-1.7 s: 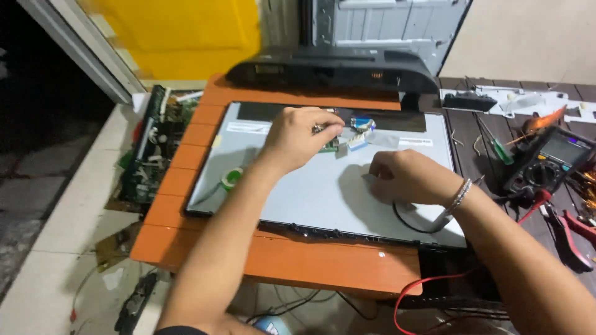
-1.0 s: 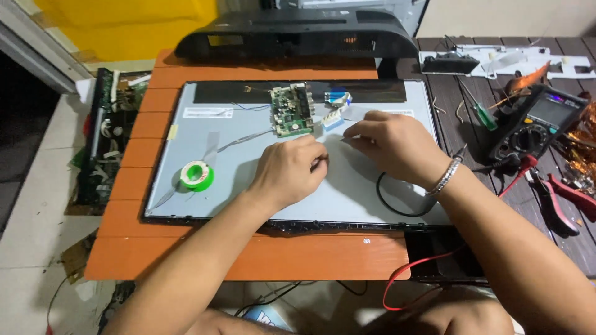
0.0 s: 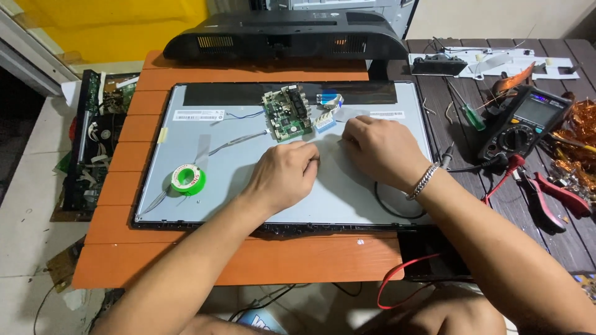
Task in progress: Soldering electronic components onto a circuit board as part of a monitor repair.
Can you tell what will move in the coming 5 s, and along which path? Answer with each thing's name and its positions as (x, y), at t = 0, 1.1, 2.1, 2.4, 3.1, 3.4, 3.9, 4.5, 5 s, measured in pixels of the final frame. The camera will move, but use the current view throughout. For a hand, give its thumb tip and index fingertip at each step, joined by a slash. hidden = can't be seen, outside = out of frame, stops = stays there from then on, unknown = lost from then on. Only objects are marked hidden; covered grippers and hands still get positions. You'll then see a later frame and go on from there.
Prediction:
left hand: (309, 157)/(310, 169) (309, 156)/(308, 170) (306, 159)/(310, 169) (312, 158)/(314, 161) (318, 147)/(320, 144) (316, 153)/(317, 157) (307, 150)/(307, 160) (304, 152)/(305, 166) (304, 151)/(305, 165)
right hand: (350, 142)/(354, 141) (344, 137)/(347, 137) (337, 147)/(338, 147) (351, 133)/(352, 128) (333, 143)/(341, 147) (337, 144)/(342, 155) (365, 140)/(380, 136) (361, 154)/(368, 147) (361, 154)/(367, 147)

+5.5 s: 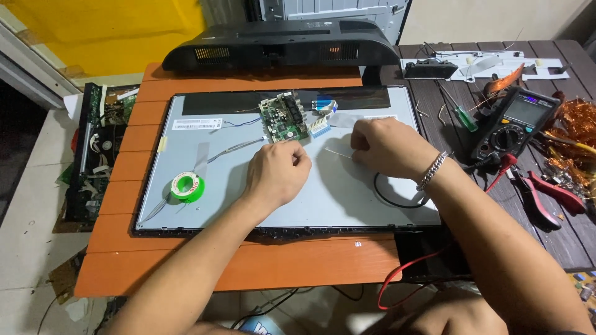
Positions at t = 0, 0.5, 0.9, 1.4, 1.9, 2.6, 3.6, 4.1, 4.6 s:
thin metal cutter blade: (340, 154) (321, 155) (319, 159) (321, 162) (329, 160) (331, 159) (324, 163) (327, 161) hidden
right hand: (359, 155)/(362, 150) (335, 167)/(333, 157) (333, 167)/(322, 152) (335, 167)/(324, 152) (344, 165)/(332, 150) (346, 164)/(333, 150) (339, 167)/(327, 154) (343, 166)/(331, 152) (326, 154)/(326, 147)

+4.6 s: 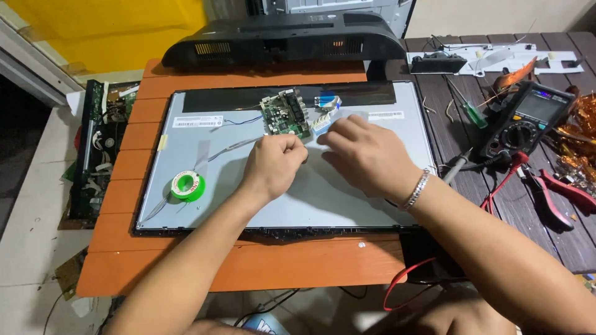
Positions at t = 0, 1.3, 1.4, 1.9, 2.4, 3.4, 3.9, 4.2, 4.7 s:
thin metal cutter blade: hidden (354, 173) (354, 173) (354, 173) (350, 165) (339, 166) stops
left hand: (298, 153)/(301, 168) (312, 144)/(316, 149) (311, 144)/(316, 152) (311, 145)/(316, 150) (304, 150)/(305, 158) (304, 154)/(304, 163) stops
right hand: (328, 150)/(327, 143) (343, 129)/(344, 127) (334, 137)/(329, 134) (326, 140)/(330, 144) (352, 168)/(365, 160) (355, 170)/(360, 161) (353, 170)/(355, 164) (353, 170)/(358, 162) (352, 170)/(358, 161)

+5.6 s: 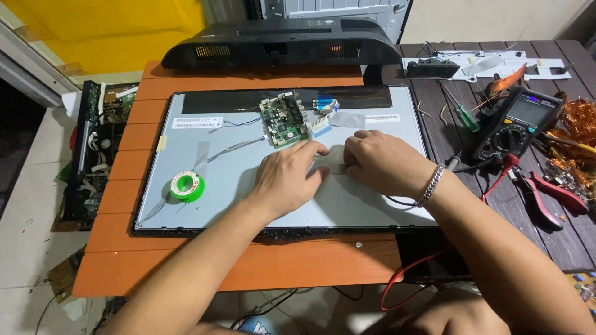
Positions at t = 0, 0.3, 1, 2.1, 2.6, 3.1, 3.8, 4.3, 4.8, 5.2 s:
thin metal cutter blade: (337, 169) (339, 170) (344, 152) hidden hidden hidden hidden hidden hidden hidden
left hand: (318, 169)/(325, 154) (324, 171)/(329, 160) (319, 169)/(321, 164) (312, 170)/(314, 171) stops
right hand: (351, 170)/(356, 163) (350, 170)/(356, 161) (362, 152)/(360, 144) (343, 164)/(327, 170) (345, 164)/(330, 171) (348, 167)/(336, 174) (342, 165)/(327, 169) (351, 172)/(338, 177) (345, 165)/(333, 173) (340, 160)/(329, 166)

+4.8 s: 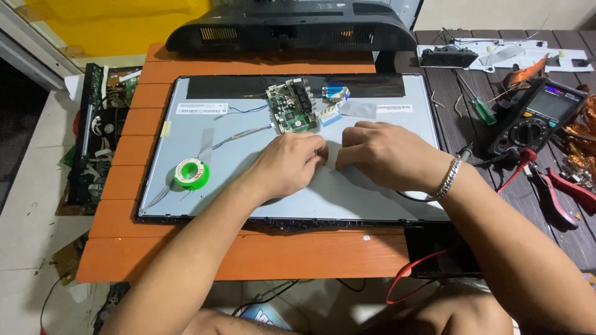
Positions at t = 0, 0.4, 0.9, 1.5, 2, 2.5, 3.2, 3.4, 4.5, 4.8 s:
thin metal cutter blade: hidden hidden hidden hidden hidden hidden (357, 150) (355, 148) (326, 154) (336, 150)
left hand: (315, 157)/(321, 161) (312, 156)/(320, 160) (316, 158)/(318, 161) (316, 156)/(318, 160) (316, 148)/(321, 148) (320, 146)/(322, 152) (313, 139)/(317, 142) (311, 142)/(314, 146) (307, 151)/(307, 157) (306, 150)/(305, 156)
right hand: (352, 156)/(339, 164) (347, 151)/(336, 157) (356, 165)/(346, 172) (357, 162)/(345, 169) (362, 136)/(351, 116) (331, 139)/(339, 143) (361, 128)/(358, 135) (367, 149)/(379, 139) (338, 160)/(327, 144) (342, 155)/(332, 142)

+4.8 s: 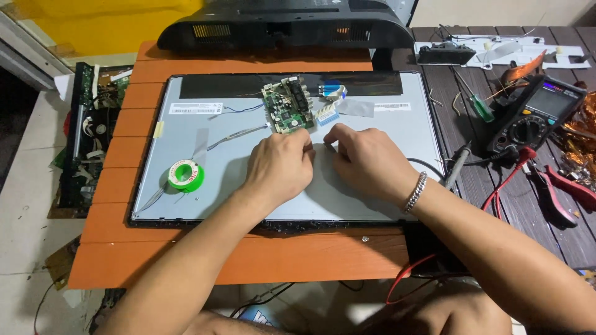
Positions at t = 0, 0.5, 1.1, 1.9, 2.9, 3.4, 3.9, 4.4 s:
thin metal cutter blade: (334, 149) (337, 148) (334, 145) hidden (368, 168) (354, 148) (346, 149) (346, 152)
left hand: (305, 150)/(303, 156) (303, 150)/(303, 157) (303, 152)/(306, 157) (308, 150)/(309, 156) (324, 137)/(329, 141) (316, 134)/(322, 142) (300, 126)/(307, 132) (300, 126)/(305, 131)
right hand: (341, 154)/(331, 141) (346, 154)/(337, 138) (344, 154)/(334, 139) (334, 146)/(333, 136) (347, 132)/(346, 151) (360, 155)/(367, 146) stops

